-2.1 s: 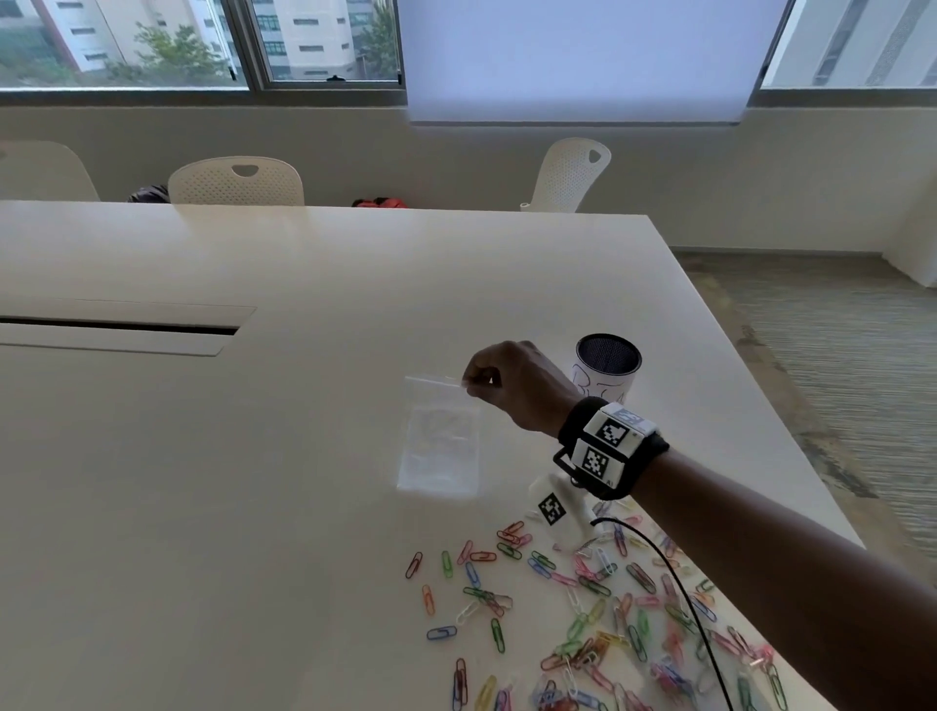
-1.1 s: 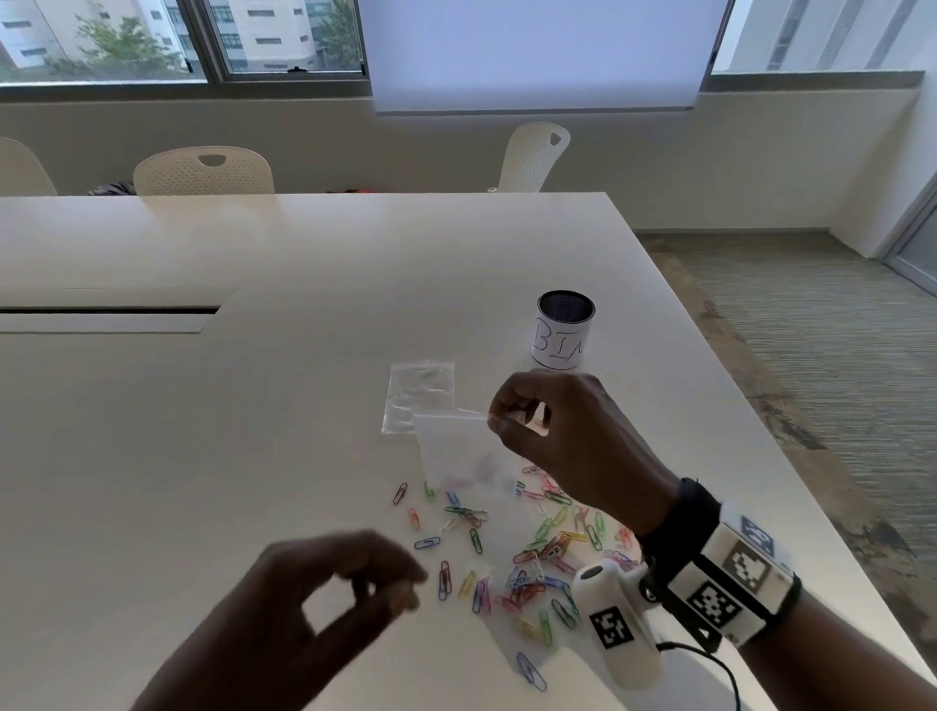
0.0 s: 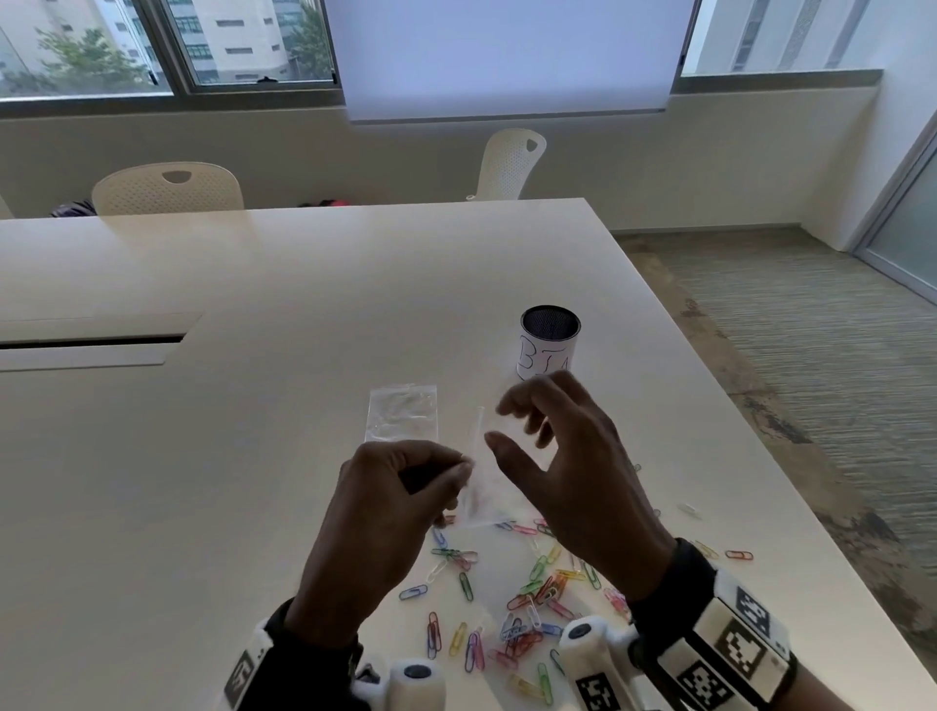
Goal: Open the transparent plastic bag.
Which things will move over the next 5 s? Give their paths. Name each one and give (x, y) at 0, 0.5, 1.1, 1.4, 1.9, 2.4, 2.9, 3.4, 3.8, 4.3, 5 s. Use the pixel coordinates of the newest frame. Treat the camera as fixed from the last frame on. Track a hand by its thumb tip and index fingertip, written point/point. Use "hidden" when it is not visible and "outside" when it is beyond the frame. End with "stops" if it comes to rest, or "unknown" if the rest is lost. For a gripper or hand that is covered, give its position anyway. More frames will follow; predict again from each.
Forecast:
transparent zip bag: (489, 476) (460, 409) (492, 420) (470, 421) (490, 437) (486, 414) (499, 430) (490, 439) (486, 471) (498, 469) (483, 472)
left hand: (467, 467)/(474, 467) (485, 459)/(483, 456) (479, 462)/(481, 451) (485, 455)/(482, 460) (471, 462)/(472, 471) (472, 452)/(467, 448) (480, 465)/(477, 461) (487, 469)/(473, 456) (505, 532)/(486, 387) (505, 531)/(478, 389) (511, 522)/(482, 407)
right hand: (487, 442)/(495, 425) (478, 445)/(484, 446) (485, 445)/(484, 453) (487, 444)/(488, 453) (496, 443)/(502, 457) (482, 464)/(489, 459) (483, 450)/(501, 437) (502, 439)/(515, 434) (506, 431)/(492, 424) (503, 424)/(505, 417) (477, 465)/(489, 430)

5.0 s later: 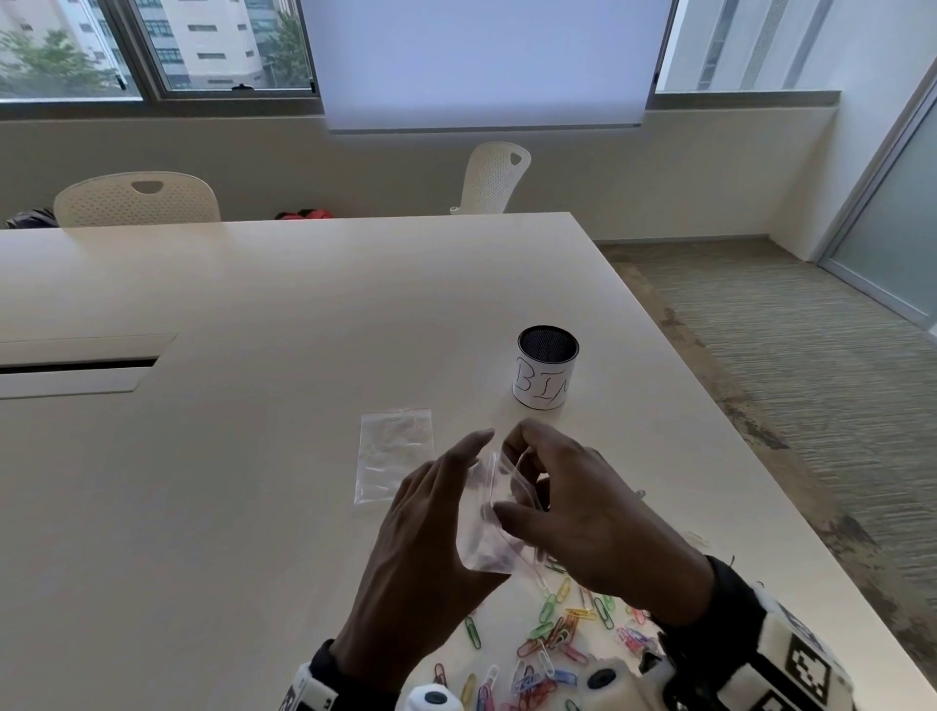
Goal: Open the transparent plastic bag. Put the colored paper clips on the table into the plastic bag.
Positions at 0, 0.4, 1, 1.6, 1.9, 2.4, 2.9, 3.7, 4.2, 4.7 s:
transparent zip bag: (493, 516) (491, 513) (478, 506) (401, 515) (358, 537) (335, 553) (362, 559) (390, 545) (388, 546) (333, 553)
small bunch of colored paper clips: hidden hidden hidden hidden hidden hidden (472, 592) (421, 516) (397, 509) hidden
left hand: (522, 567)/(490, 444) (518, 562)/(488, 448) (502, 542)/(479, 449) (418, 555)/(397, 489) (387, 577)/(357, 509) (355, 594)/(331, 523) (383, 594)/(363, 529) (411, 590)/(389, 524) (410, 579)/(385, 526) (366, 579)/(333, 530)
right hand: (487, 509)/(500, 472) (501, 508)/(507, 474) (484, 525)/(446, 488) (485, 488)/(476, 474) (476, 524)/(461, 524) (435, 573)/(386, 577) (484, 587)/(461, 595) (426, 509)/(423, 497) (414, 512)/(400, 495) (417, 559)/(406, 548)

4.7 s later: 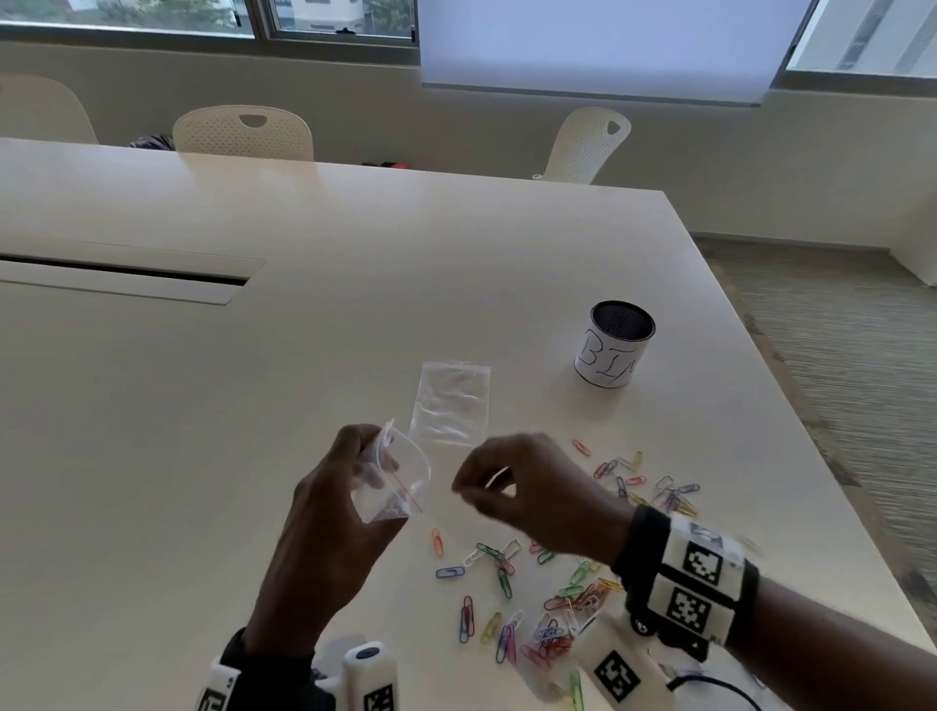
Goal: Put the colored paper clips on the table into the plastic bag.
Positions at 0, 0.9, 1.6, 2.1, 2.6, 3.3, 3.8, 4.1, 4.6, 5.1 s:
transparent zip bag: (391, 474) (406, 484) (435, 493) (461, 492) (458, 499) (477, 481) (488, 476) (486, 479) (498, 479) (501, 482)
small bunch of colored paper clips: hidden (542, 533) (543, 531) (504, 458) hidden hidden hidden hidden hidden hidden
small bunch of colored paper clips: hidden hidden hidden hidden hidden (617, 472) (596, 475) (588, 499) (597, 509) (594, 458)
left hand: (417, 504)/(394, 453) (429, 516)/(408, 464) (455, 527)/(439, 474) (473, 528)/(467, 471) (476, 527)/(479, 473) (486, 514)/(483, 456) (497, 510)/(492, 452) (498, 508)/(489, 455) (507, 513)/(502, 455) (514, 515)/(507, 457)
right hand: (466, 497)/(456, 485) (525, 581)/(493, 510) (548, 532)/(535, 531) (502, 469)/(493, 453) (469, 481)/(453, 478) (619, 489)/(629, 429) (595, 454)/(573, 429) (580, 515)/(563, 479) (590, 501)/(593, 513) (592, 463)/(585, 454)

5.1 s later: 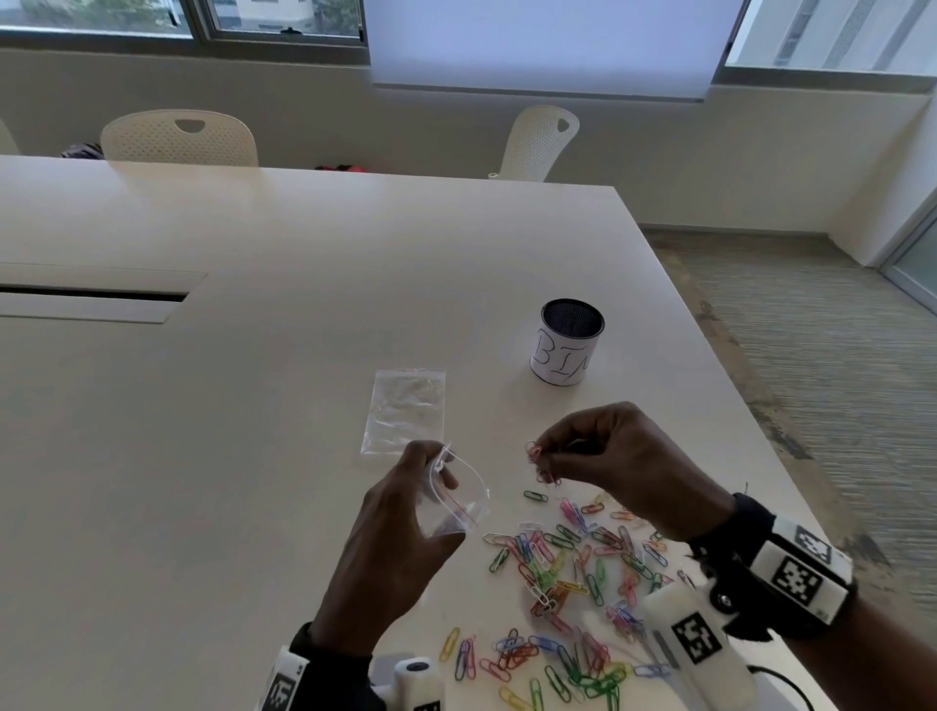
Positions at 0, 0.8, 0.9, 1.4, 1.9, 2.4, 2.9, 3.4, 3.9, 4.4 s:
transparent zip bag: (452, 493) (448, 493) (444, 493) (451, 493) (455, 494) (452, 498) (446, 500) (454, 497) (471, 503) (462, 504)
small bunch of colored paper clips: hidden hidden hidden (507, 542) (530, 555) (541, 512) (461, 478) hidden hidden hidden
small bunch of colored paper clips: hidden hidden hidden hidden hidden hidden hidden hidden (634, 491) (574, 542)
right hand: (540, 467)/(534, 458) (485, 454)/(473, 447) (516, 442)/(504, 436) (507, 535)/(484, 517) (534, 564)/(519, 560) (538, 519)/(533, 507) (455, 485)/(448, 469) (552, 460)/(544, 444) (631, 488)/(628, 478) (560, 556)/(554, 519)

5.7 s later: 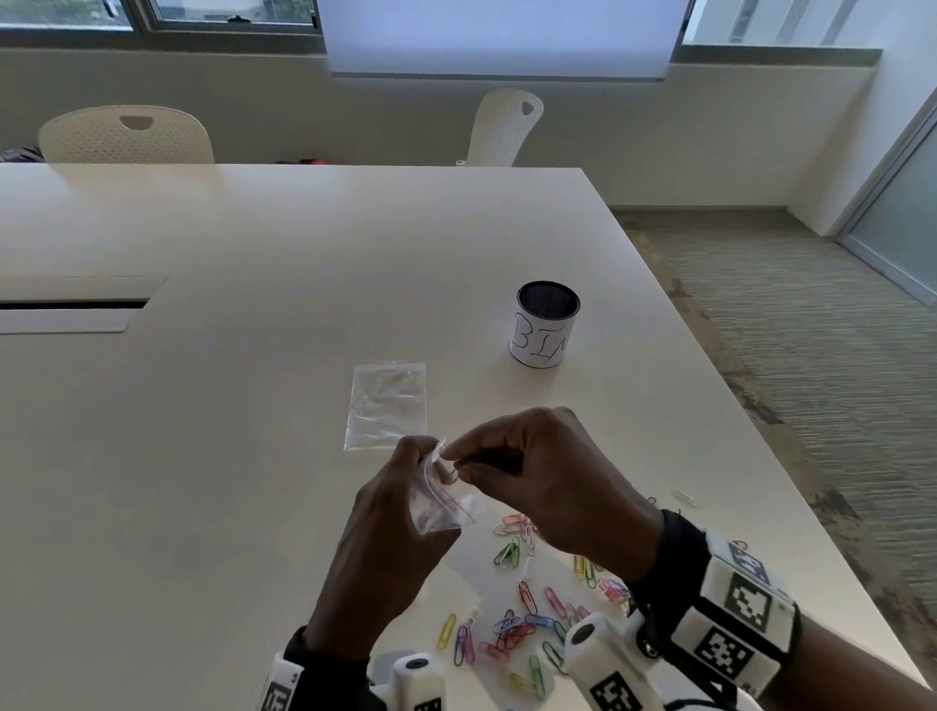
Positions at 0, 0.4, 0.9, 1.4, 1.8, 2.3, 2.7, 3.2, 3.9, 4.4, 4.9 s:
small bunch of colored paper clips: hidden (635, 530) (622, 529) (559, 535) (567, 520) (463, 479) (440, 481) hidden hidden hidden hidden
small bunch of colored paper clips: hidden hidden hidden hidden hidden hidden hidden (515, 532) (519, 581) (520, 551) (478, 463)
right hand: (463, 474)/(441, 455) (601, 455)/(599, 438) (598, 572)/(601, 484) (555, 540)/(547, 527) (572, 515)/(565, 508) (464, 475)/(456, 463) (458, 469)/(445, 458) (522, 508)/(496, 498) (510, 595)/(489, 568) (522, 551)/(516, 546) (488, 477)/(482, 467)

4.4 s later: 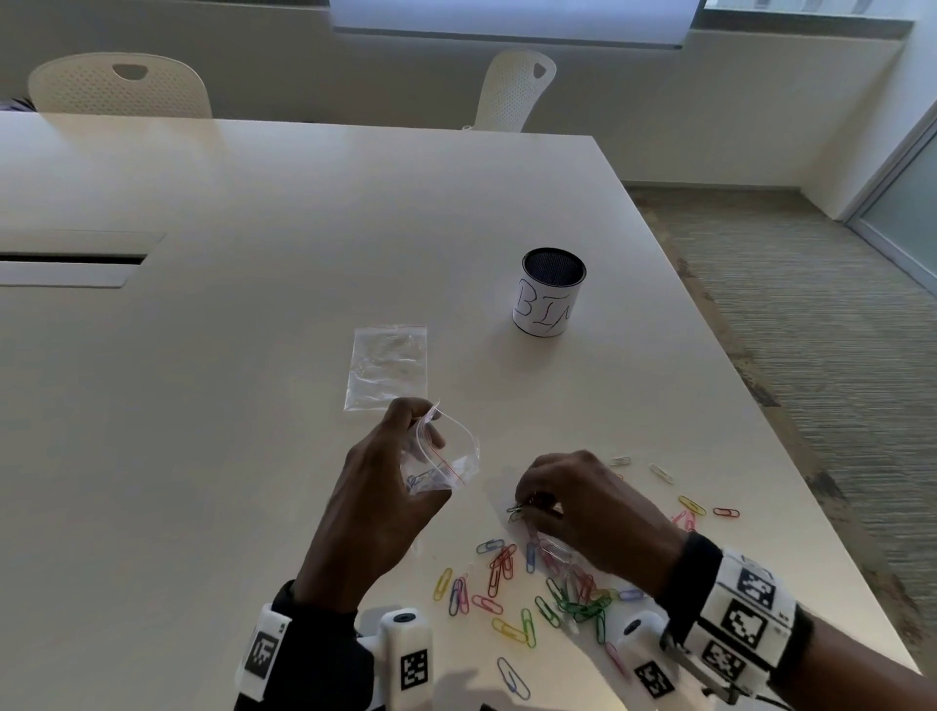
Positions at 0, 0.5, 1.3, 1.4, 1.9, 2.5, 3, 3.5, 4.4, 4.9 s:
small bunch of colored paper clips: (517, 512) (479, 421) hidden hidden hidden hidden hidden hidden hidden hidden
bunch of colored paper clips: hidden hidden (479, 587) (479, 587) (505, 578) (522, 610) (534, 549) (523, 526) (489, 447) (450, 439)
left hand: (453, 485)/(439, 424) (461, 484)/(445, 425) (450, 484)/(431, 424) (443, 486)/(429, 423) (430, 496)/(425, 432) (431, 496)/(425, 433) (436, 494)/(428, 434) (440, 490)/(434, 430) (455, 485)/(450, 447) (458, 474)/(446, 439)
right hand: (519, 511)/(513, 507) (489, 435)/(483, 425) (486, 519)/(471, 507) (478, 575)/(446, 547) (495, 589)/(483, 581) (500, 627)/(477, 607) (516, 570)/(507, 551) (526, 554)/(500, 538) (476, 437)/(469, 428) (447, 440)/(425, 435)

